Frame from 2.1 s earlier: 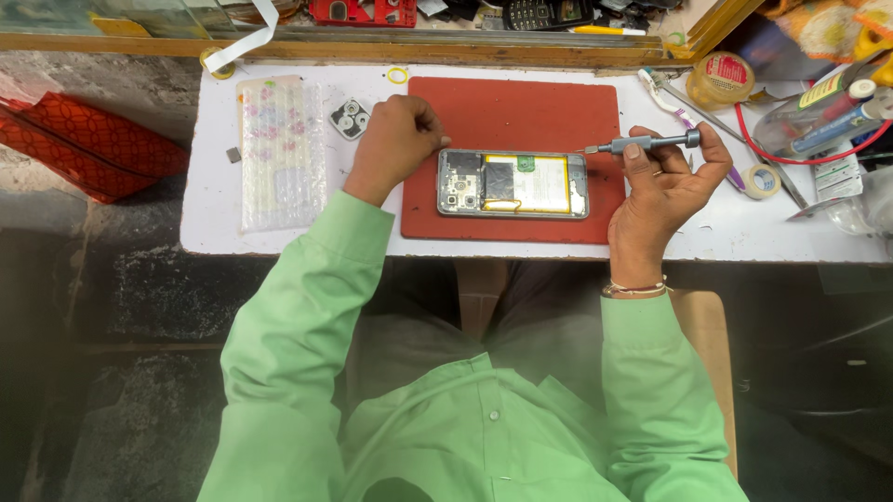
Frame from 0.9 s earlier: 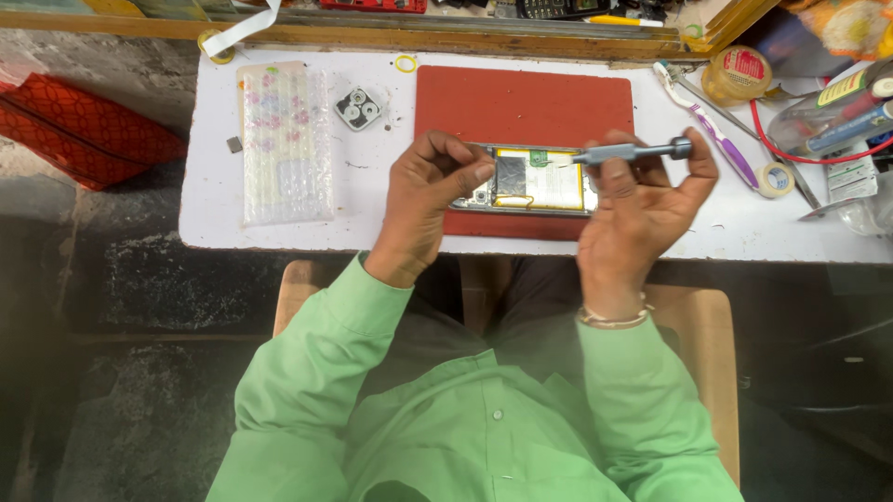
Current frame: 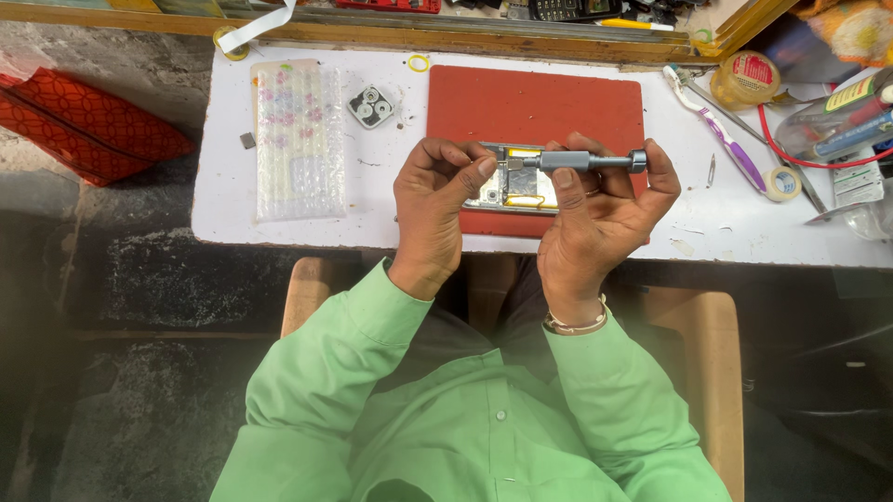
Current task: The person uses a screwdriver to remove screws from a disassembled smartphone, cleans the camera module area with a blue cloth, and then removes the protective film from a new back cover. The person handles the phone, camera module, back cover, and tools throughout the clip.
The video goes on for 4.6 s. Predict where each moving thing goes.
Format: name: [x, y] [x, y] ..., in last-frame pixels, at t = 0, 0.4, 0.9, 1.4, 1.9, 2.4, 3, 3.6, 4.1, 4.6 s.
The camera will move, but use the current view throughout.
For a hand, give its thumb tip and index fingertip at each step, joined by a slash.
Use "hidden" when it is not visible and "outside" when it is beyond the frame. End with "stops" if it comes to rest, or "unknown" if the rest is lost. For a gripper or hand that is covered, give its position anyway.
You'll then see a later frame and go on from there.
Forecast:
silver precision screwdriver: [573, 160] [562, 163] [541, 183] [525, 188] [517, 188] [503, 187] [499, 178] [498, 180] [494, 178] [623, 170]
left hand: [488, 163]/[460, 161] [481, 169]/[455, 167] [408, 128]/[420, 137] [406, 127]/[418, 137] [405, 127]/[419, 137] [407, 124]/[421, 135] [409, 121]/[422, 133] [411, 120]/[424, 132] [424, 123]/[426, 126] [489, 131]/[472, 129]
right hand: [559, 169]/[644, 143] [550, 172]/[628, 150] [531, 198]/[593, 153] [513, 203]/[555, 155] [509, 203]/[546, 158] [497, 204]/[520, 157] [487, 205]/[513, 145] [494, 198]/[514, 146] [485, 202]/[506, 149] [600, 180]/[676, 147]

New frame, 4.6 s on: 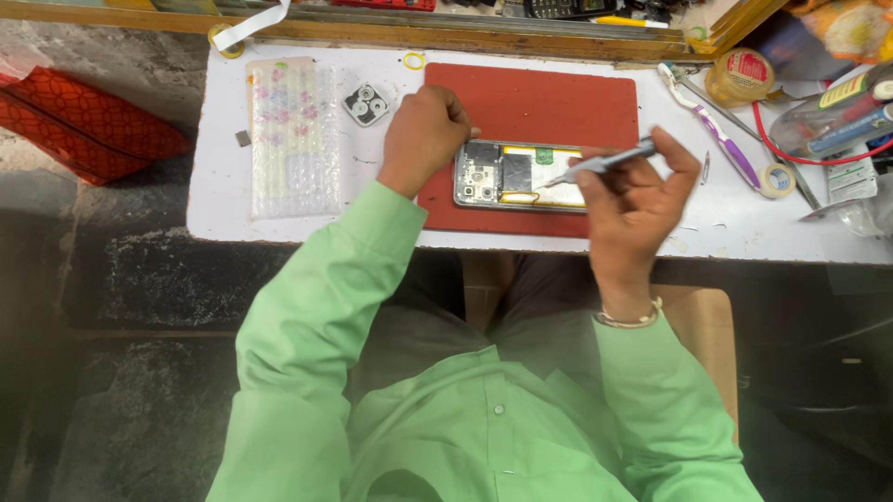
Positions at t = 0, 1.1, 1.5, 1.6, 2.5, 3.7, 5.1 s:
silver precision screwdriver: [600, 163] [666, 203] [615, 206] [609, 207] [490, 224] [466, 201] hidden
bubble wrap sleeve: [297, 138] [297, 138] [297, 138] [297, 138] [297, 138] [149, 97] [66, 116]
floral and grey phone back cover: [285, 121] [285, 121] [285, 121] [285, 121] [285, 121] [285, 121] [278, 71]
left hand: [475, 127]/[459, 126] [353, 74]/[350, 76] [281, 188]/[252, 159] [302, 229]/[277, 179] [301, 209]/[277, 186] [108, 150]/[126, 146] [37, 173]/[62, 174]
right hand: [579, 173]/[649, 140] [649, 205]/[728, 183] [601, 210]/[673, 185] [592, 211]/[662, 185] [477, 232]/[528, 214] [458, 193]/[471, 161] [314, 116]/[326, 122]

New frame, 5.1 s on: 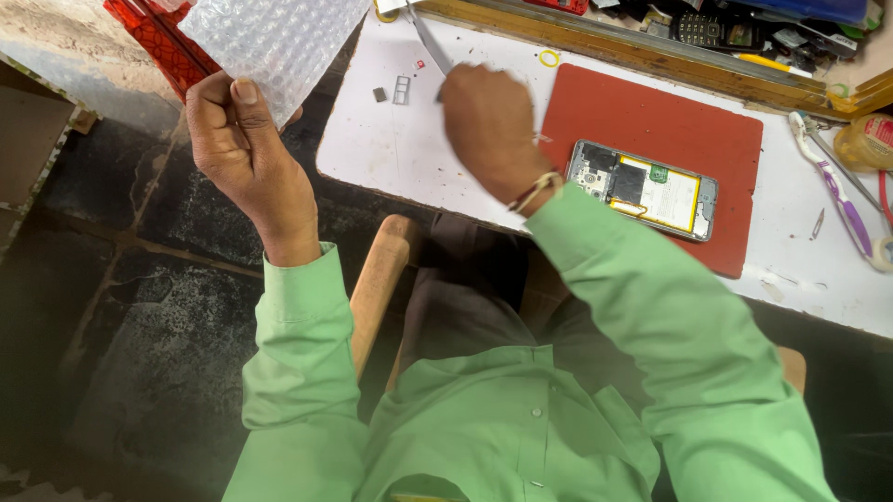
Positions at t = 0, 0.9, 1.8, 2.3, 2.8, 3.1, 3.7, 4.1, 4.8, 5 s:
silver precision screwdriver: hidden [622, 42] [543, 129] [796, 176] [710, 133] [717, 134] [655, 154] [658, 160] stops
bubble wrap sleeve: [276, 39] [260, 38] [435, 94] stops
floral and grey phone back cover: [430, 42] [551, 50] [440, 87] stops
left hand: [241, 81]/[254, 88] [238, 90]/[247, 83] [396, 145]/[389, 138] [423, 127]/[418, 119] [559, 150]/[562, 139] [567, 132]/[569, 122] [583, 153]/[589, 145] [586, 159]/[583, 154] [583, 153]/[578, 149] [582, 153]/[576, 148]
right hand: [450, 89]/[458, 97] [600, 61]/[576, 63] [517, 116]/[505, 115] [866, 157]/[799, 161] [720, 118]/[703, 123] [734, 119]/[714, 123] [683, 149]/[658, 143] [679, 155]/[660, 149] [647, 154]/[719, 127] [653, 155]/[723, 130]

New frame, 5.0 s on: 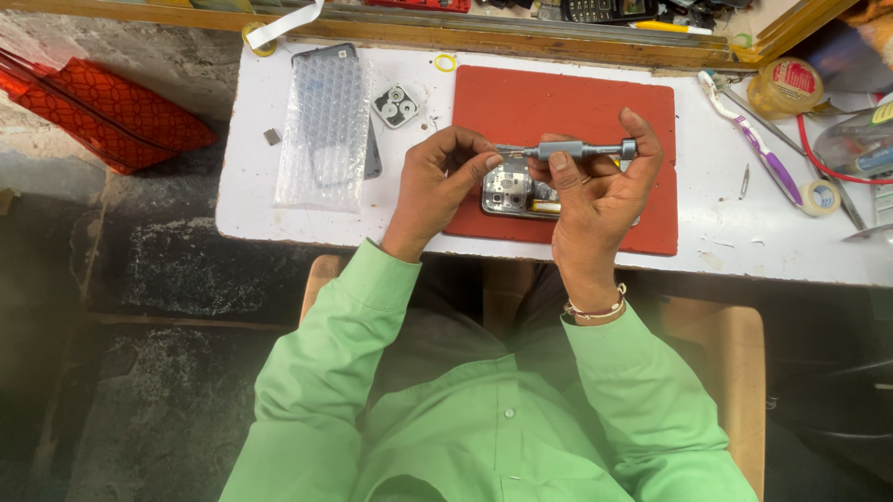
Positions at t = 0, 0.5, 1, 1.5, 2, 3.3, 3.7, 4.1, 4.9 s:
silver precision screwdriver: [568, 149] [564, 151] [574, 133] [543, 131] [540, 132] [546, 134] [540, 137] [538, 136] [518, 129]
left hand: [493, 159]/[487, 154] [493, 159]/[485, 157] [465, 131]/[478, 132] [453, 125]/[468, 125] stops
right hand: [559, 152]/[622, 114] [554, 158]/[633, 120] [559, 144]/[635, 100] [527, 146]/[570, 90] [524, 146]/[562, 86] [531, 146]/[573, 89] [527, 150]/[563, 92] [521, 150]/[552, 93] [506, 146]/[513, 63]

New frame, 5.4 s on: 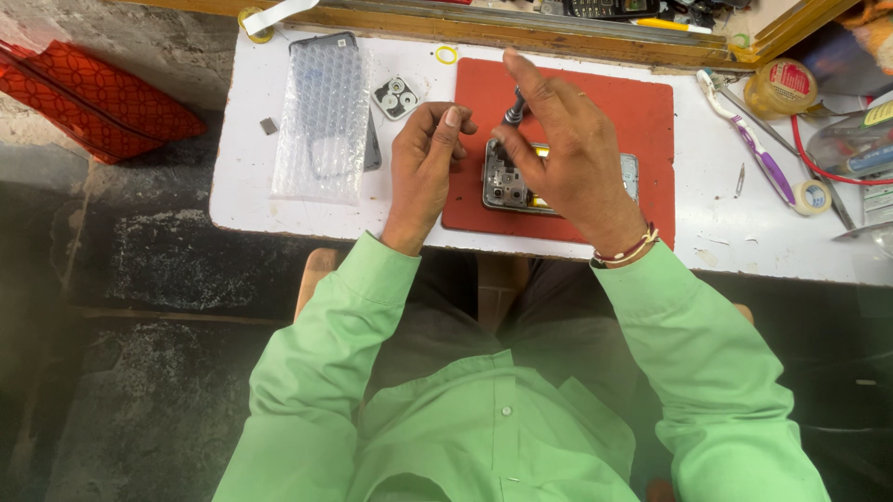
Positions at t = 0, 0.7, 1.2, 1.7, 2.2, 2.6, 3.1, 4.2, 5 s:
silver precision screwdriver: [513, 114] [510, 120] [513, 119] [542, 108] [611, 69] [609, 79] [563, 116] [567, 129] [567, 131]
left hand: [453, 114]/[467, 116] [453, 116]/[467, 117] [452, 114]/[468, 115] [456, 116]/[468, 118] [460, 118]/[468, 119] [478, 128]/[475, 119] [499, 151]/[499, 131] [492, 144]/[488, 146] [495, 146]/[490, 144]
right hand: [500, 131]/[512, 49] [505, 140]/[519, 69] [494, 138]/[512, 63] [529, 122]/[560, 55] [600, 70]/[652, 30] [603, 77]/[659, 40] [572, 111]/[607, 69] [561, 136]/[619, 94] [561, 135]/[622, 92]

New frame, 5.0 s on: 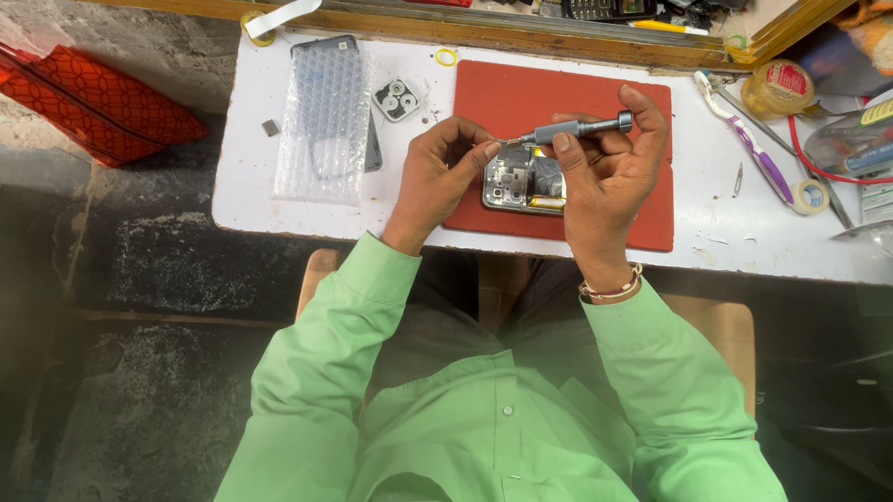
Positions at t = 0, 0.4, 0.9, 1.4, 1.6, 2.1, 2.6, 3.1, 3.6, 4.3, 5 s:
silver precision screwdriver: [565, 131] [562, 131] [562, 137] [682, 173] [732, 202] [722, 212] [725, 206] [699, 214] [666, 225] [629, 231] [650, 202]
opened smartphone: [550, 183] [550, 183] [550, 183] [550, 183] [561, 181] [568, 180] stops
left hand: [494, 147]/[489, 146] [492, 149]/[487, 149] [494, 149]/[489, 146] [507, 217]/[507, 129] [499, 217]/[506, 136] [498, 219]/[504, 136] [499, 217]/[504, 134] [508, 218]/[507, 138] [509, 218]/[507, 138] [508, 215]/[508, 142] [506, 214]/[504, 129]
right hand: [559, 136]/[619, 92] [557, 141]/[608, 107] [560, 143]/[610, 108] [673, 177]/[747, 150] [726, 204]/[805, 186] [706, 217]/[788, 209] [707, 213]/[789, 206] [684, 217]/[767, 215] [652, 230]/[728, 224] [615, 240]/[686, 229] [635, 211]/[714, 203]

